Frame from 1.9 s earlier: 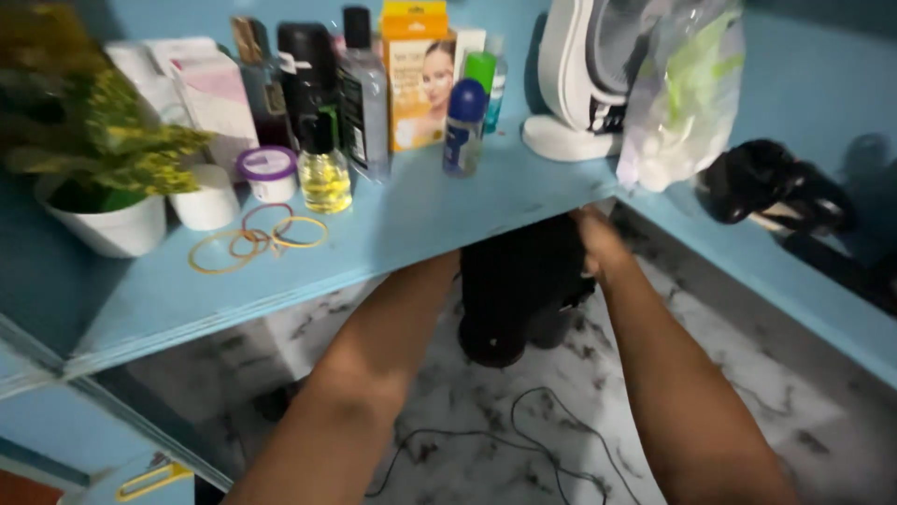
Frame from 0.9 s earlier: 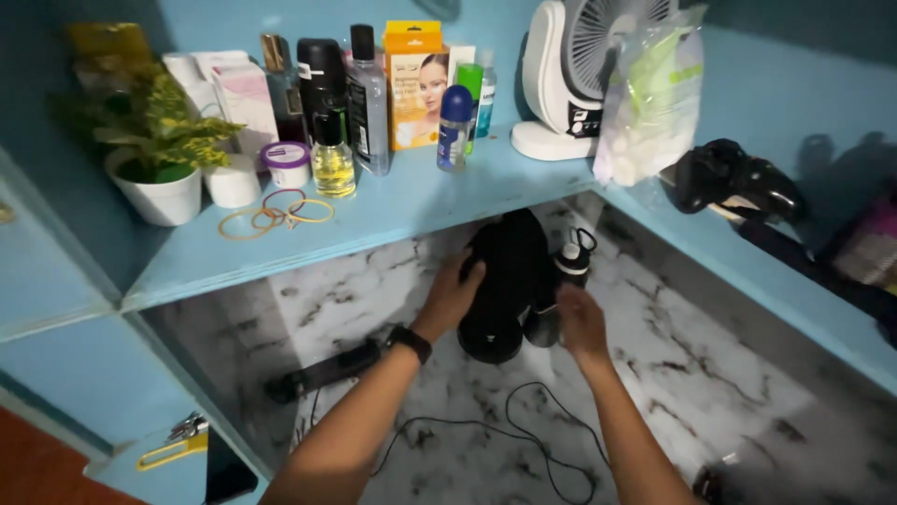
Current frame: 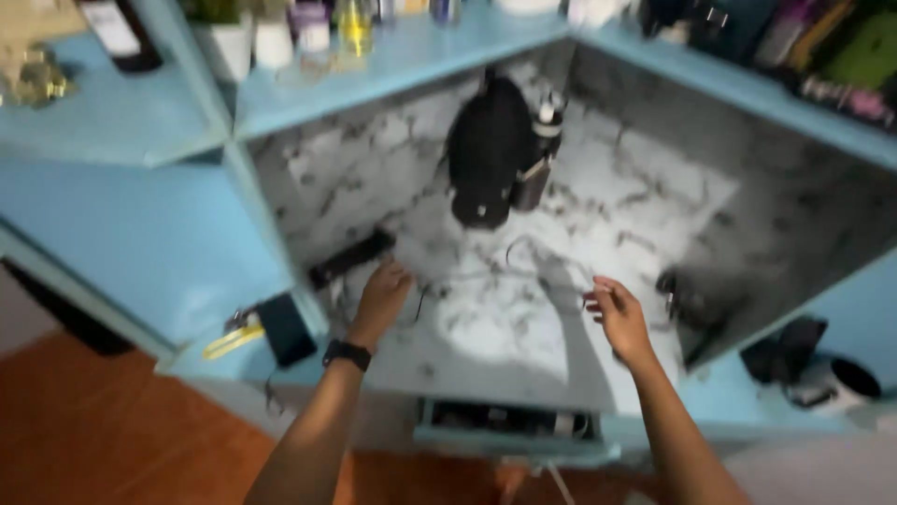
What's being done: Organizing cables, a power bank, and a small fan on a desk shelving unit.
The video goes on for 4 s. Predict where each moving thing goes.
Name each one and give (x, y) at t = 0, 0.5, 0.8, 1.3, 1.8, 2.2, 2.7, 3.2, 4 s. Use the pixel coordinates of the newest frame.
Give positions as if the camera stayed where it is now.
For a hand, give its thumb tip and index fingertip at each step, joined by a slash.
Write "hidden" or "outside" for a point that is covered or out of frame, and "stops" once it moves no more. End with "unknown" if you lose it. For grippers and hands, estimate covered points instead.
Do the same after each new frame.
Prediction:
black wired computer mouse: hidden hidden (620, 337) (584, 329) (545, 265) (531, 263) (528, 286) (512, 274) (524, 289)
left hand: (412, 276)/(403, 266) (416, 308)/(404, 300) (421, 324)/(402, 303) (483, 294)/(480, 298) (516, 222)/(521, 218) (490, 193)/(508, 209) (506, 207)/(508, 220) (533, 205)/(530, 220) (532, 279)/(539, 275)
right hand: (598, 288)/(592, 280) (599, 326)/(598, 320) (605, 347)/(639, 324) (576, 324)/(602, 311) (536, 285)/(557, 224) (526, 289)/(530, 228) (516, 313)/(537, 250) (521, 258)/(521, 257) (555, 219)/(544, 219)

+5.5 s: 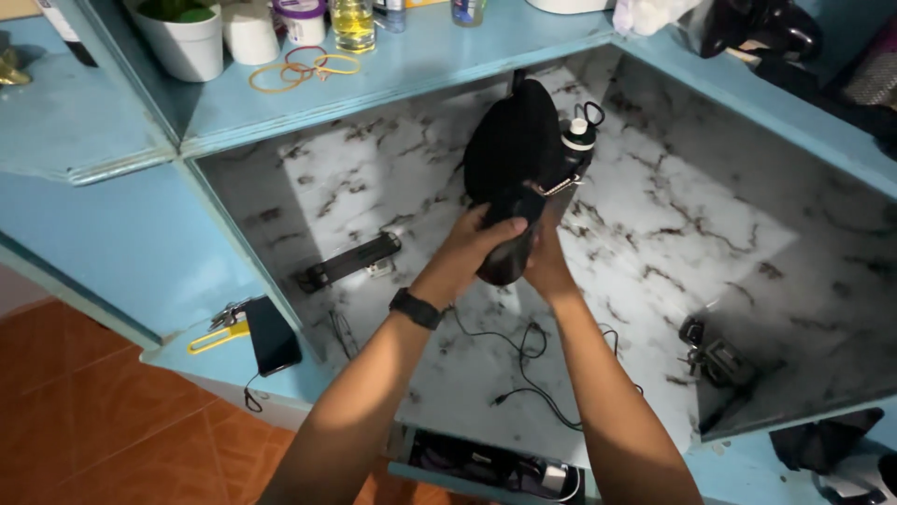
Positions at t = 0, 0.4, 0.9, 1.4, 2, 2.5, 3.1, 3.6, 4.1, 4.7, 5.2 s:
black wired computer mouse: (510, 236) (470, 215) (488, 213) (529, 289) (484, 246) (519, 291) (515, 271) (477, 233) (534, 285) (493, 243) (533, 283)
left hand: (520, 222)/(527, 213) (479, 192)/(471, 190) (503, 217)/(466, 186) (538, 296)/(546, 254) (488, 219)/(488, 210) (533, 286)/(531, 257) (528, 266)/(528, 247) (500, 230)/(482, 215) (546, 271)/(550, 265) (500, 220)/(498, 222) (556, 285)/(537, 261)
right hand: (509, 239)/(533, 191) (489, 276)/(484, 274) (555, 309)/(553, 316) (573, 235)/(566, 235) (483, 314)/(465, 317) (542, 290)/(547, 292) (541, 293)/(529, 313) (510, 346)/(513, 346) (558, 222)/(558, 226) (489, 317)/(487, 322) (573, 307)/(568, 312)

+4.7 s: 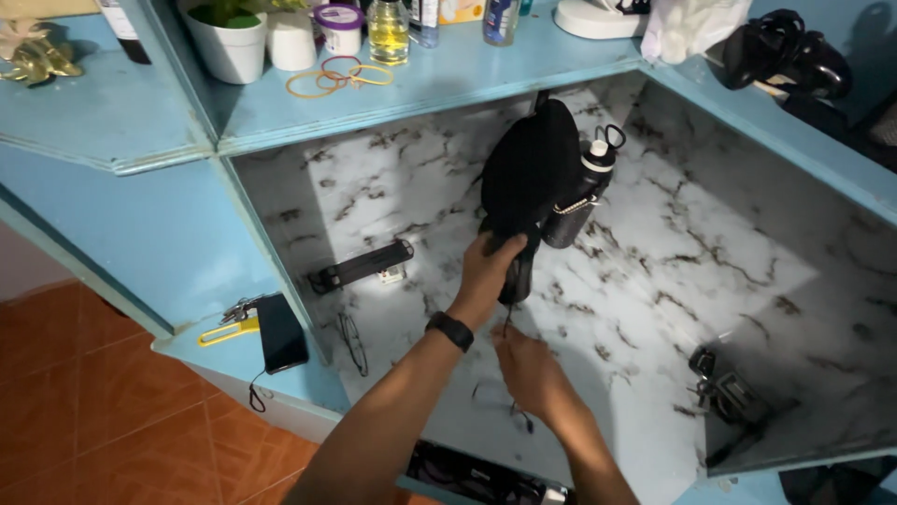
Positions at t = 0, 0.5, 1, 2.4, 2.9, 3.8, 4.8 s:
black wired computer mouse: (513, 261) (552, 304) (542, 302) (540, 362) (526, 312) (538, 310) (522, 375)
left hand: (522, 239)/(519, 240) (576, 308)/(557, 282) (553, 277)/(569, 282) (549, 324)/(562, 338) (536, 291)/(545, 283) (561, 296)/(551, 272) (516, 334)/(496, 342)
right hand: (505, 335)/(502, 339) (593, 332)/(586, 336) (582, 263)/(573, 270) (572, 321)/(571, 322) (575, 305)/(562, 307) (552, 325)/(549, 325) (540, 340)/(510, 342)

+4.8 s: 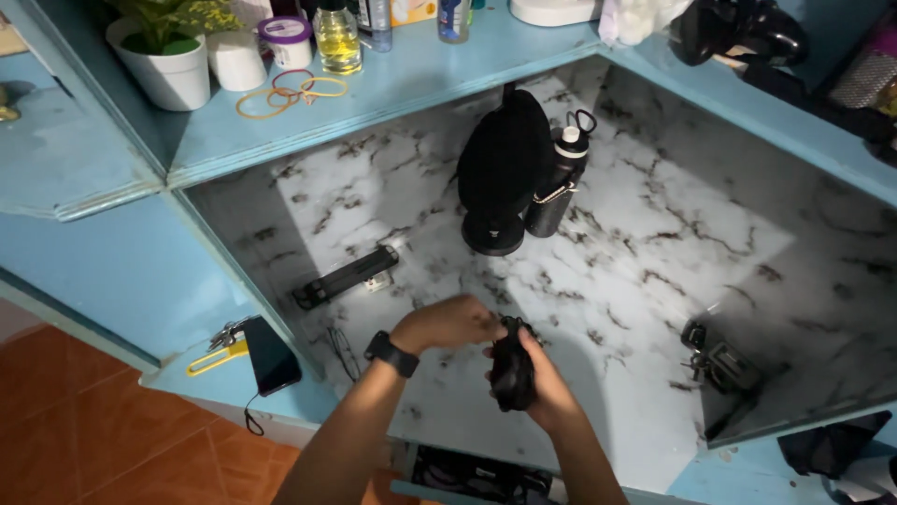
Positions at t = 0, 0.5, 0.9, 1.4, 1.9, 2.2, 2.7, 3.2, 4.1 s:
black wired computer mouse: (512, 368) (521, 358) (528, 354) (521, 441) outside outside outside (440, 483) (438, 477)
light blue drawer: (479, 478) (479, 478) (479, 478) (508, 480) outside outside stops
left hand: (502, 328)/(484, 338) (511, 312)/(519, 321) (537, 336)/(538, 324) (502, 456)/(498, 438) outside outside outside/(456, 489) (446, 471)/(441, 473) (435, 483)/(426, 449)
right hand: (526, 331)/(497, 335) (529, 334)/(516, 329) (533, 332)/(523, 335) (518, 422)/(513, 427) outside outside (459, 469)/(457, 480) (443, 456)/(454, 462) (451, 456)/(454, 453)

